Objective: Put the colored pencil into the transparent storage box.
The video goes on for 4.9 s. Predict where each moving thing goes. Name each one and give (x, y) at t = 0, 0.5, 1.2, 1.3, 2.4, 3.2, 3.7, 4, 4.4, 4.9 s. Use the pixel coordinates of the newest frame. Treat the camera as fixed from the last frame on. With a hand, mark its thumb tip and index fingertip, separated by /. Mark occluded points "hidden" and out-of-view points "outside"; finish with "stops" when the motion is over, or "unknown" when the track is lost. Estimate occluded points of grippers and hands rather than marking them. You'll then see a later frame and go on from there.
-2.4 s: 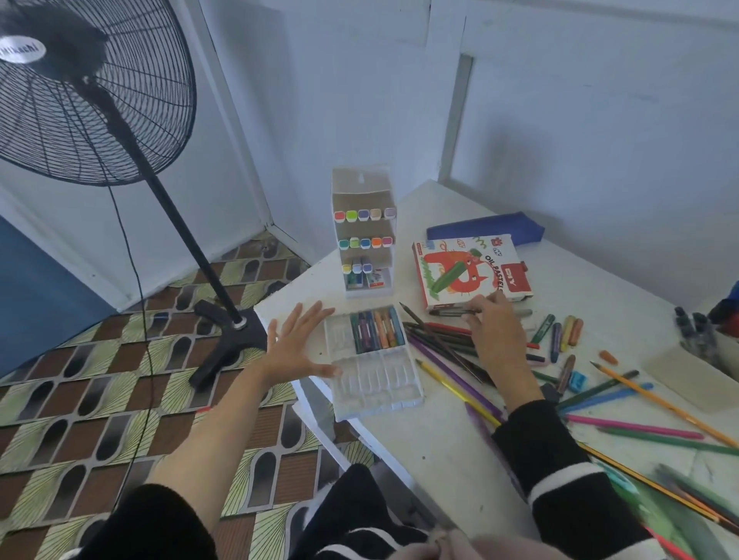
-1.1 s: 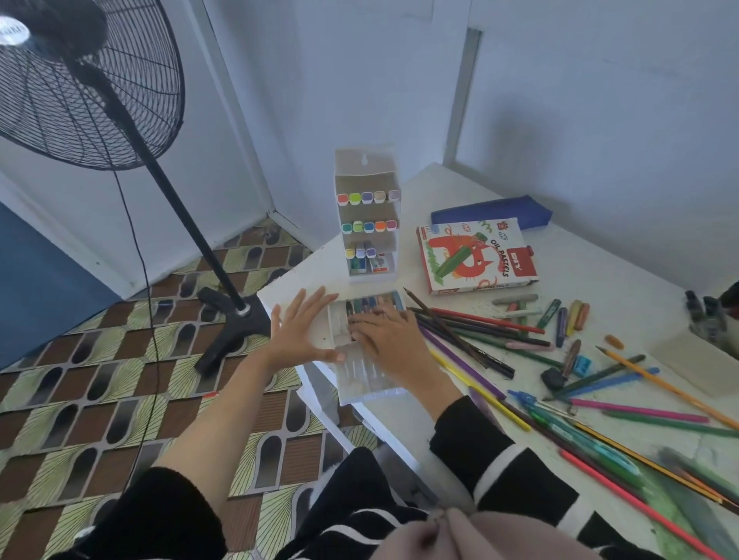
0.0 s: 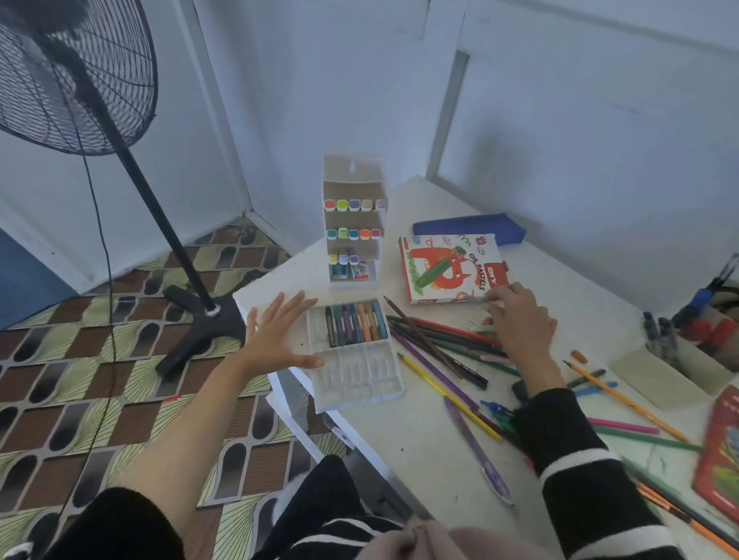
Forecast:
gray-green oil pastel: (491, 303) (328, 324) (317, 327) (323, 331) stops
white oil pastel: (495, 328) (495, 328) (495, 328) (495, 328) (452, 305) (311, 323) (315, 332) stops
pink oil pastel: (502, 359) (502, 359) (502, 359) (502, 359) (502, 359) (502, 359) (502, 359) (497, 359) (492, 358) (424, 354)
right hand: (488, 301)/(486, 299) (327, 327)/(330, 322) (319, 322)/(323, 326) (340, 315)/(337, 310) (443, 306)/(443, 295) (303, 322)/(314, 298) (318, 322)/(315, 310) (435, 316)/(429, 310) (484, 363)/(477, 352) (420, 330)/(419, 325)

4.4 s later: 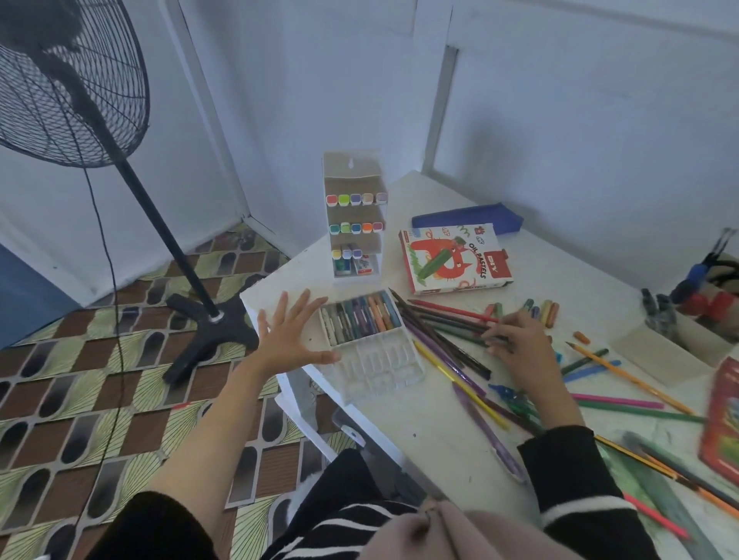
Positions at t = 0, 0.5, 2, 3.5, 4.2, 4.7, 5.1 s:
pink oil pastel: (497, 341) (431, 338) (411, 352) stops
red-orange oil pastel: (488, 312) (488, 312) (492, 312) (403, 354) stops
light green oil pastel: (499, 312) (499, 312) hidden hidden (503, 308) (392, 347) (395, 358)
right hand: (489, 348)/(481, 338) (426, 318)/(424, 313) (507, 304)/(507, 305) (490, 322)/(478, 301) (503, 320)/(507, 316) (392, 354)/(394, 342) (386, 349)/(382, 330)

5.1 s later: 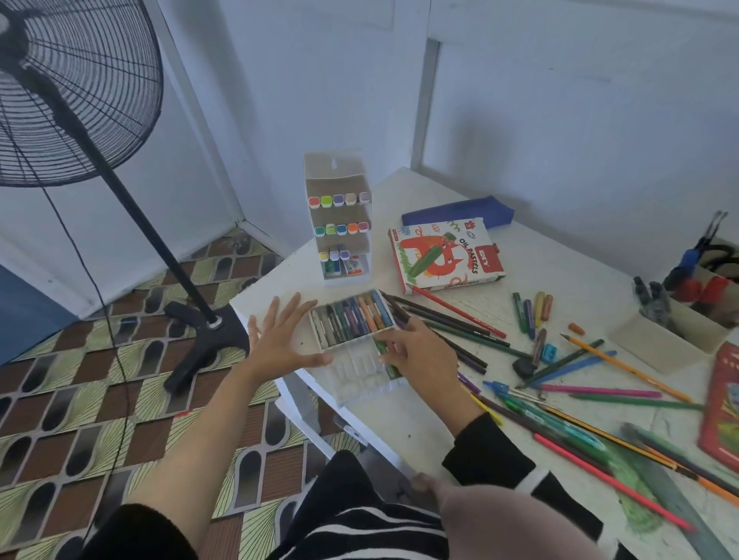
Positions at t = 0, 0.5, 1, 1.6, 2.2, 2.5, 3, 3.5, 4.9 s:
dark green oil pastel: (520, 312) (522, 312) (475, 304) (372, 349) (377, 348) (383, 353) stops
ochre oil pastel: (547, 307) (547, 307) (547, 307) (547, 307) (547, 307) (547, 307) (547, 307) (550, 308) (417, 329)
left hand: (333, 358)/(318, 299) (334, 358)/(318, 298) (334, 357)/(317, 298) (334, 358)/(316, 300) (334, 357)/(317, 300) (330, 353)/(308, 298) (338, 329)/(308, 299) (329, 318)/(314, 301) (321, 322)/(312, 302)
right hand: (379, 350)/(373, 331) (521, 292)/(531, 290) (485, 287)/(490, 284) (386, 372)/(387, 356) (376, 365)/(381, 366) (386, 363)/(394, 346) (552, 352)/(536, 349) (576, 311)/(559, 301) (425, 328)/(427, 324)

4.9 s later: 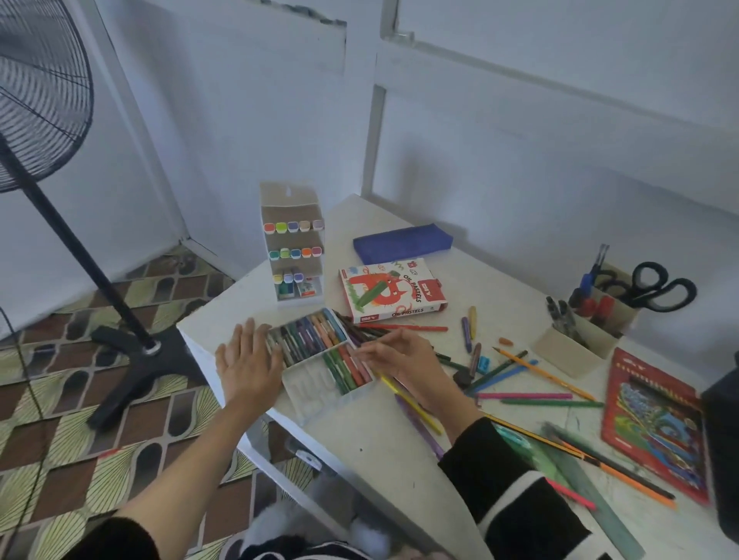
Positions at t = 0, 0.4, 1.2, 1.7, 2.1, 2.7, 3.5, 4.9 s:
ochre oil pastel: (367, 348) (333, 378) stops
short orange oil pastel: (506, 342) (506, 342) (505, 339) (505, 338) (403, 328) (318, 366) hidden (325, 366)
yellow oil pastel: (472, 322) (472, 322) (472, 322) (472, 322) (472, 322) (472, 322) (472, 322) (361, 366)
right hand: (375, 345)/(376, 342) (339, 389)/(330, 379) (466, 321)/(450, 312) (501, 339)/(504, 340) (399, 332)/(399, 326) (320, 369)/(315, 364) (327, 380)/(316, 358) (372, 356)/(376, 351)

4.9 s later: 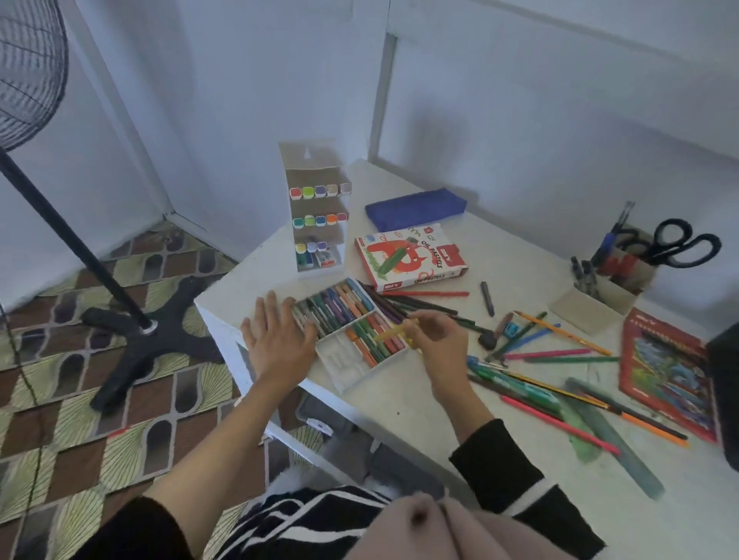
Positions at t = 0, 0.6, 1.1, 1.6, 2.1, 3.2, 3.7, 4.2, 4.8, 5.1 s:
yellow oil pastel: (394, 333) (348, 343) (354, 352) stops
brown oil pastel: (502, 326) (502, 326) (502, 326) (505, 325) (467, 310) (347, 357) stops
purple oil pastel: (487, 298) (487, 298) (487, 298) (487, 298) (487, 298) (487, 298) (486, 295) (473, 293) (364, 331) (351, 334)
left hand: (307, 317)/(290, 298) (307, 322)/(289, 293) (314, 324)/(307, 293) stops
right hand: (404, 323)/(407, 317) (357, 356)/(359, 351) (372, 352)/(372, 339) (511, 314)/(528, 320) (474, 304)/(476, 302) (355, 325)/(368, 314) (490, 304)/(498, 311) (488, 305)/(486, 302) (364, 334)/(362, 320) (347, 339)/(352, 324)

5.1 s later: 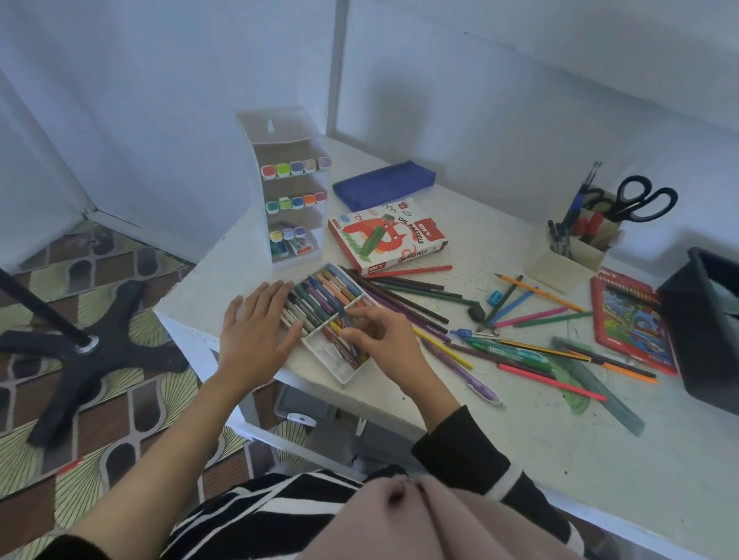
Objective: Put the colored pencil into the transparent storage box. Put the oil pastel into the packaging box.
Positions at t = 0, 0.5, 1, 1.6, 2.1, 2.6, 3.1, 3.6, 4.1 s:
purple oil pastel: (345, 323) (329, 345) (331, 352) (337, 361) stops
left hand: (300, 316)/(286, 286) (299, 317)/(285, 284) (300, 316)/(286, 286) (300, 316)/(285, 285) (299, 317)/(285, 286) (341, 320)/(343, 301) (453, 361)/(464, 345) (512, 385)/(522, 353) (492, 372)/(500, 357)
right hand: (342, 330)/(343, 313) (319, 350)/(324, 329) (321, 348)/(329, 317) (319, 352)/(338, 323) (331, 347)/(339, 323) (406, 319)/(397, 311) (561, 375)/(556, 366) (576, 381)/(582, 354) (579, 375)/(566, 372)

